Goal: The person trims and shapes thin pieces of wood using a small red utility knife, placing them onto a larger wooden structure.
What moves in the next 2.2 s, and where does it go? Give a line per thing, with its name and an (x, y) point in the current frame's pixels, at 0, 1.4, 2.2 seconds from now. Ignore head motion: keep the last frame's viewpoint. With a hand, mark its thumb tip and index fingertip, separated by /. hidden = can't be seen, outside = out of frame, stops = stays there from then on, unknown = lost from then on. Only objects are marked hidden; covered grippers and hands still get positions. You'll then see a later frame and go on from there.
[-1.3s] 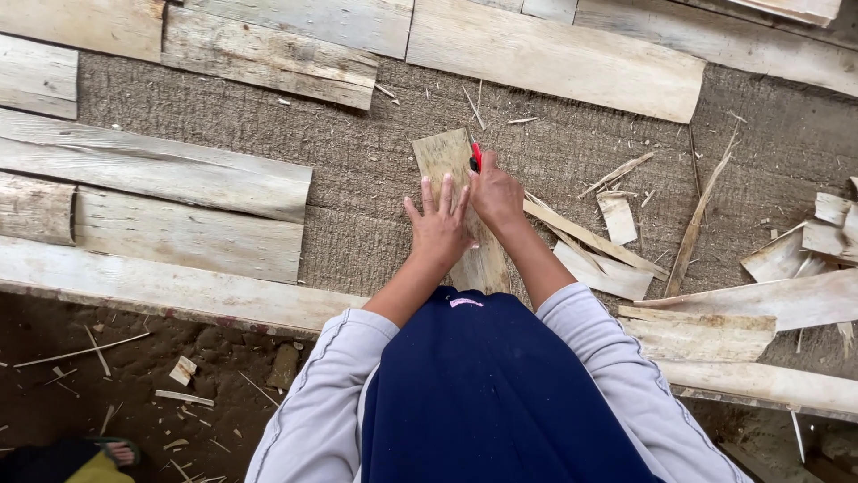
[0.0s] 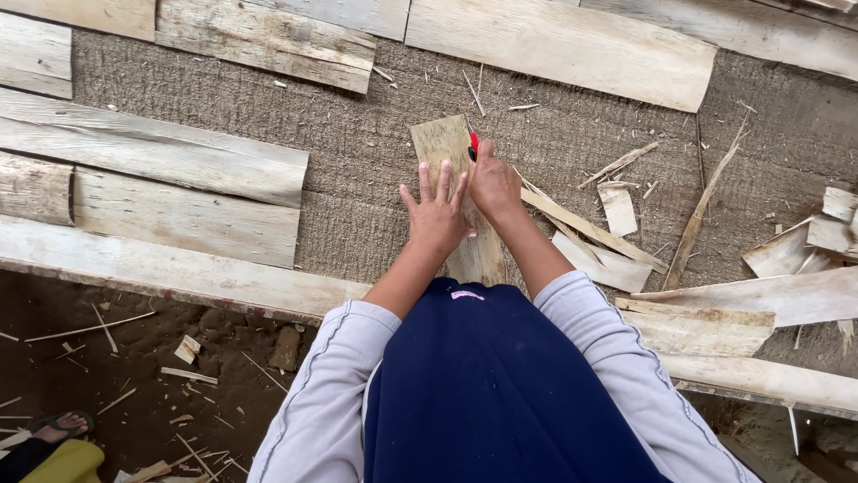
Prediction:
small red utility knife: (473, 145) (479, 166) (486, 189)
right hand: (472, 165)/(480, 159) (476, 189)/(485, 181) (484, 213)/(492, 206)

